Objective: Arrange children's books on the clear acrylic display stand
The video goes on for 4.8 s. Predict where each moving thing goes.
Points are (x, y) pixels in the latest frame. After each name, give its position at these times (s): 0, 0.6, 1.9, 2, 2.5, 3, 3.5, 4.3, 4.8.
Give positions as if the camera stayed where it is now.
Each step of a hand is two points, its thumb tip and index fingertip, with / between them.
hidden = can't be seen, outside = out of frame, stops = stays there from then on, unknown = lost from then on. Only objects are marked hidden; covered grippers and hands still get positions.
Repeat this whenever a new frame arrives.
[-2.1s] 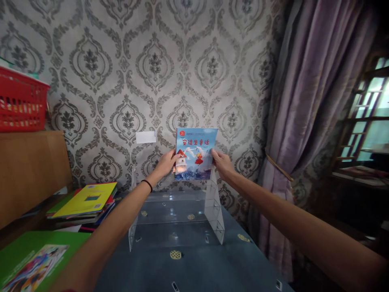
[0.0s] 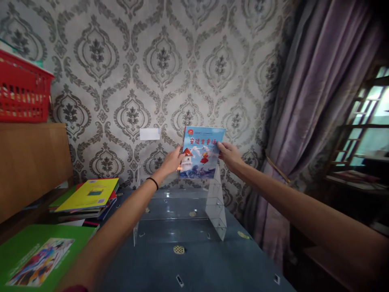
yellow math workbook: (90, 195) (90, 195) (90, 195) (90, 195) (86, 194) (86, 194) (87, 192) outside outside
left hand: (184, 154)/(184, 154) (183, 157)/(184, 155) (111, 223)/(117, 214) (95, 216)/(100, 209) (95, 213)/(96, 205) (103, 206)/(99, 204) (85, 195)/(87, 197) outside outside
right hand: (214, 141)/(215, 147) (214, 141)/(215, 149) (158, 276)/(154, 275) outside outside outside outside outside outside

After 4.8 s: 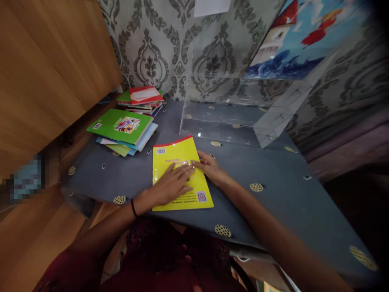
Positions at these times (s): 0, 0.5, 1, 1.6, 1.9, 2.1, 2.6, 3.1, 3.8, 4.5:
yellow math workbook: (179, 174) (185, 177) (193, 171) (200, 145) (201, 145) (200, 158) (204, 160) (201, 178) (198, 173) (202, 186)
left hand: (192, 186)/(196, 174) (180, 177)/(177, 159) (167, 177)/(178, 168) (176, 117)/(179, 125) (176, 118)/(181, 123) (178, 132)/(181, 136) (181, 159)/(182, 152) (205, 150)/(212, 151) (189, 150)/(180, 153) (185, 189)/(173, 185)
right hand: (189, 164)/(187, 155) (193, 162)/(188, 154) (202, 154)/(195, 150) (221, 142)/(212, 137) (225, 126)/(219, 120) (216, 143)/(216, 138) (227, 151)/(224, 149) (217, 173)/(211, 164) (217, 155)/(208, 144) (191, 163)/(194, 151)

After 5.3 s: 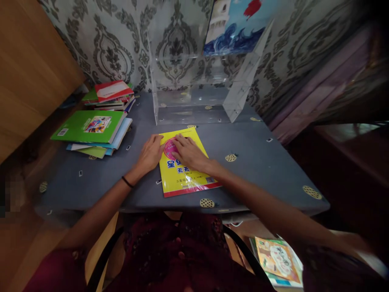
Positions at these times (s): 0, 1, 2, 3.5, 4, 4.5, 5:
left hand: (163, 144)/(164, 141) (211, 185)/(221, 177) (164, 142)/(168, 136) (160, 140)/(163, 138) (158, 141)/(165, 136) (158, 140)/(164, 136) (163, 139)/(165, 137)
right hand: (171, 152)/(170, 143) (196, 132)/(192, 126) (162, 187)/(153, 180) (163, 141)/(163, 138) (165, 143)/(164, 135) (178, 142)/(177, 135) (201, 133)/(193, 124)

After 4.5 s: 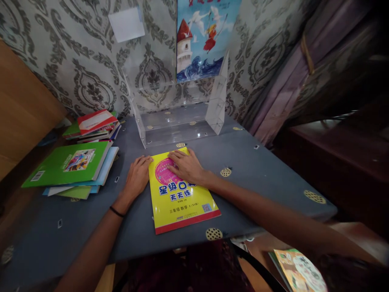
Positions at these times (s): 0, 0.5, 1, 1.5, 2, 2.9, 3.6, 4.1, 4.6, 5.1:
yellow math workbook: (180, 189) (180, 189) (180, 189) (180, 189) (180, 189) (180, 189) (180, 189) (180, 189) (176, 189) (164, 175)
left hand: (147, 166)/(154, 160) (152, 164)/(154, 161) (180, 158)/(183, 151) (186, 162)/(189, 156) (192, 177)/(196, 168) (208, 221)/(219, 216) (164, 181)/(170, 171) (164, 181)/(168, 172) (152, 175)/(150, 162) (152, 170)/(157, 157)
right hand: (168, 165)/(167, 158) (190, 151)/(180, 143) (192, 146)/(183, 137) (190, 148)/(181, 144) (189, 154)/(180, 150) (183, 161)/(180, 150) (174, 188)/(169, 186) (199, 241)/(189, 215) (210, 230)/(195, 214) (196, 205)/(181, 193)

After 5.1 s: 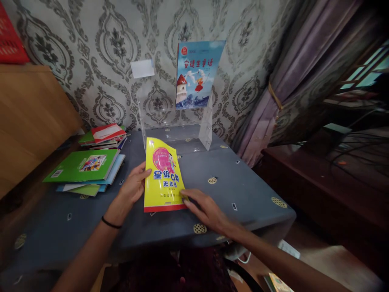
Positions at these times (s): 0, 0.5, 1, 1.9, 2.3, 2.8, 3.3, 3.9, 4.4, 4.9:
yellow math workbook: (163, 177) (165, 184) (163, 184) (163, 184) (163, 184) (163, 184) (163, 184) (164, 176) (161, 148) (156, 150)
left hand: (156, 170)/(159, 162) (155, 203)/(169, 194) (161, 217)/(163, 209) (160, 215)/(164, 193) (160, 215)/(164, 194) (192, 190)/(194, 179) (177, 213)/(181, 195) unknown
right hand: (186, 200)/(176, 191) (188, 154)/(175, 160) (135, 209)/(127, 209) (146, 183)/(147, 170) (178, 174)/(174, 167) (188, 163)/(179, 161) (184, 170)/(176, 168) (190, 163)/(182, 168) unknown

